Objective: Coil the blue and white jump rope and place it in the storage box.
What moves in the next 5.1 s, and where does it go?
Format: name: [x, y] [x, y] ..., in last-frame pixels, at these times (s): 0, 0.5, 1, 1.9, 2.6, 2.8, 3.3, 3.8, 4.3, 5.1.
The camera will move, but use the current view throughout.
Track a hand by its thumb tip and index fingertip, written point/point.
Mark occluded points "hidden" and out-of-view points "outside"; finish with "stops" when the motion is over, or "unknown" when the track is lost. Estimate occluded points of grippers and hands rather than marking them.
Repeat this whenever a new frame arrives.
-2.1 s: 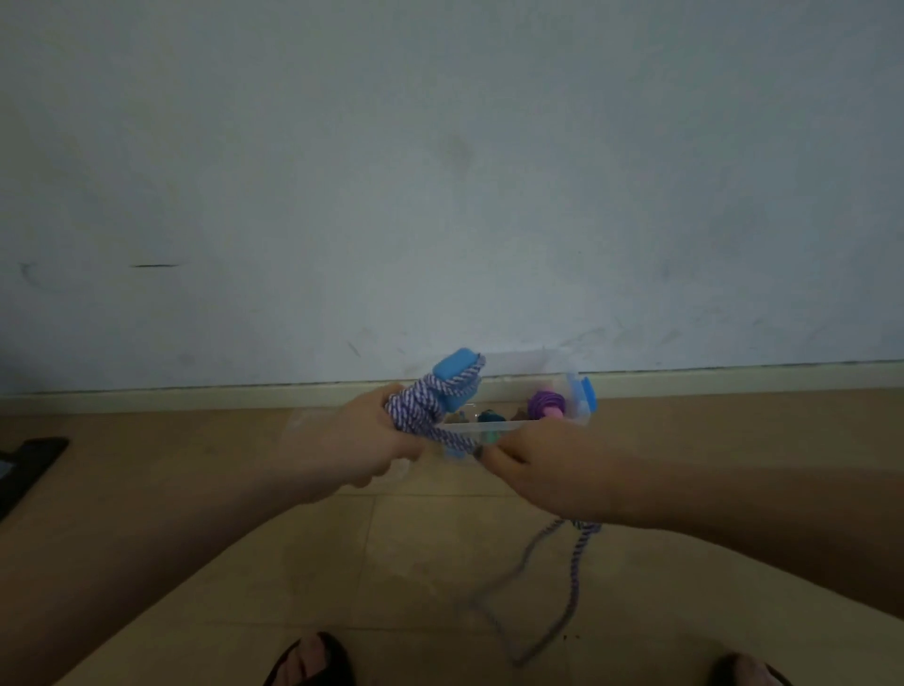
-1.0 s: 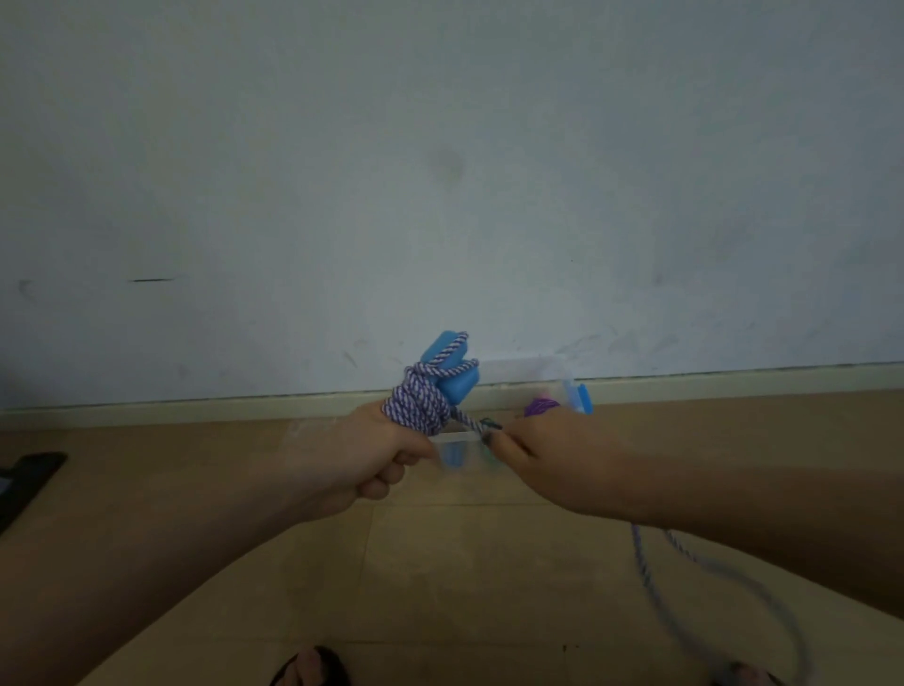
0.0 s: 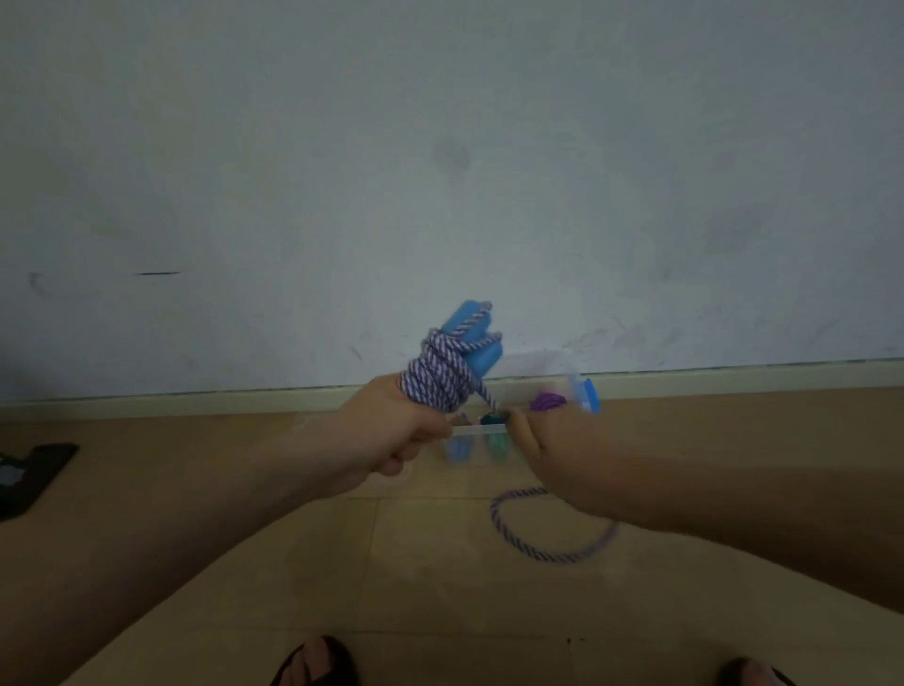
blue and white jump rope: [439, 375] [465, 471] [501, 458] [446, 403] [443, 392] [438, 387] [437, 389] [442, 395] [457, 406] [460, 420]
left hand: [444, 437]/[429, 417] [432, 499]/[439, 492] [474, 482]/[488, 469] [495, 419]/[461, 445] [488, 408]/[451, 440] [476, 395]/[442, 433] [478, 398]/[440, 434] [475, 410]/[458, 425] [487, 421]/[472, 444] [489, 440]/[462, 457]
right hand: [516, 427]/[508, 428] [426, 402]/[491, 403] [505, 448]/[513, 452] [472, 385]/[501, 430] [473, 401]/[481, 413] [485, 387]/[494, 391] [480, 382]/[480, 389] [490, 364]/[493, 370] [497, 390]/[499, 386] [506, 404]/[521, 400]

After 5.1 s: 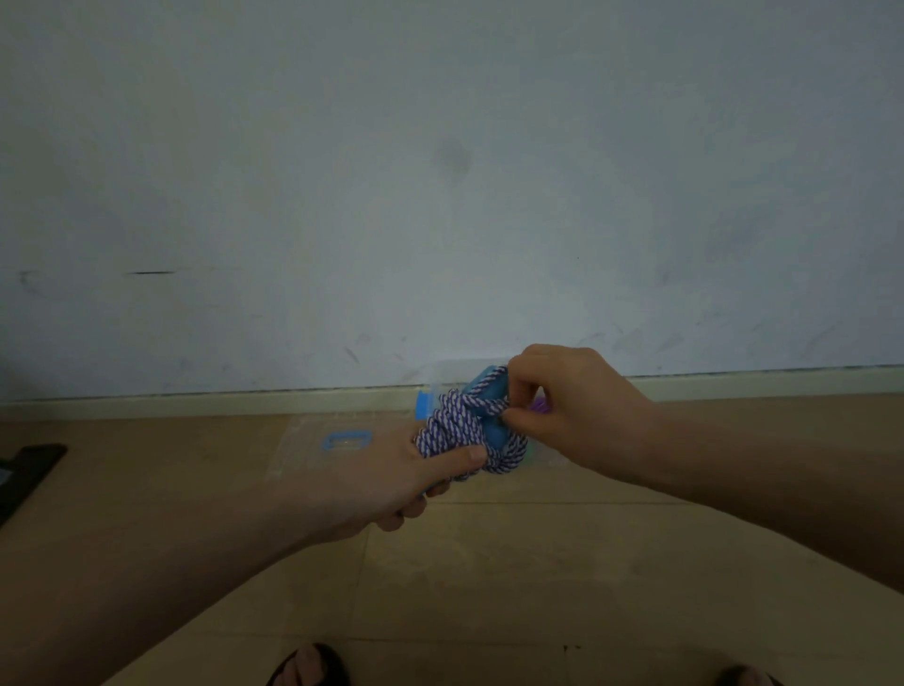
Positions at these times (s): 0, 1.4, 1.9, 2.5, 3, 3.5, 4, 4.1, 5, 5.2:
blue and white jump rope: [458, 427] [473, 401] [465, 417] [455, 396] [456, 409] [468, 402] [467, 345] [470, 347] [474, 427] [474, 427]
left hand: [488, 447]/[460, 464] [501, 415]/[483, 436] [494, 432]/[485, 445] [482, 407]/[470, 424] [487, 422]/[470, 452] [494, 421]/[476, 429] [474, 327]/[488, 373] [478, 340]/[486, 366] [410, 392]/[406, 403] [412, 452]/[398, 450]
right hand: [505, 411]/[520, 407] [528, 387]/[519, 371] [512, 395]/[504, 381] [538, 338]/[528, 339] [523, 351]/[512, 348] [512, 356]/[508, 369] [473, 337]/[469, 365] [477, 341]/[472, 364] [473, 421]/[483, 427] [468, 405]/[499, 402]

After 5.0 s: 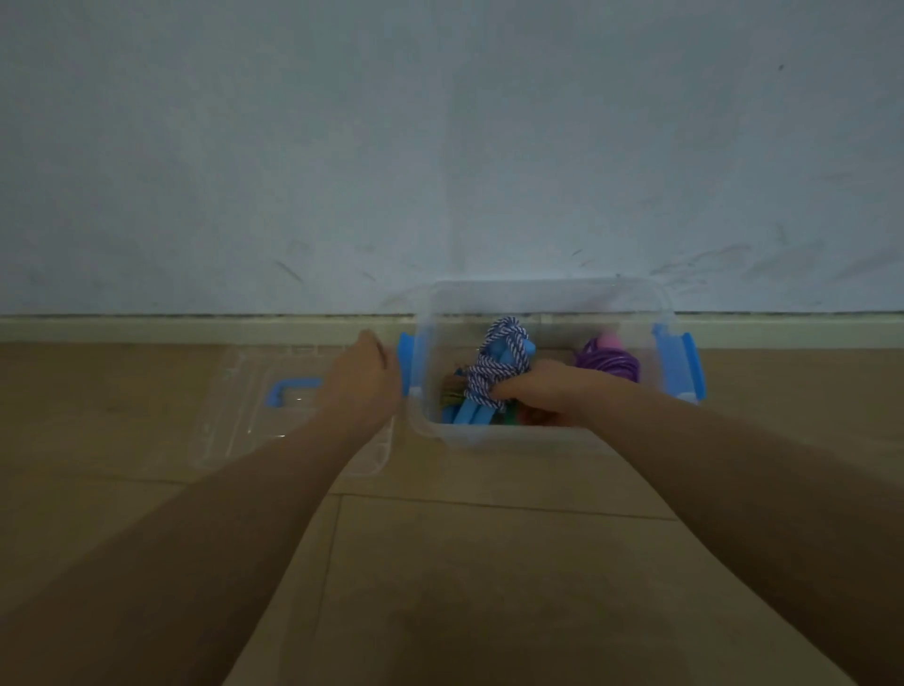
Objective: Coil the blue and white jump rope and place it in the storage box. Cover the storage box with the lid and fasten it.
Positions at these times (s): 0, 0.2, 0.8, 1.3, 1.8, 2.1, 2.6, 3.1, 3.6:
clear lid with blue handle: [299, 406] [299, 406] [287, 406] [279, 403] [443, 308] [554, 322] [543, 357] stops
left hand: [385, 343]/[380, 361] [394, 427]/[375, 419] [391, 398]/[377, 391] [276, 253]/[261, 284] [201, 87]/[48, 125] [365, 299]/[380, 353] [428, 353]/[411, 387] [435, 350]/[399, 359] [430, 351]/[415, 363]
right hand: [488, 390]/[503, 392] [482, 365]/[532, 351] [497, 342]/[532, 315] [505, 353]/[529, 398] [648, 346]/[615, 394] [720, 359]/[720, 381] [684, 353]/[697, 359] [678, 349]/[688, 357] [676, 350]/[670, 351]

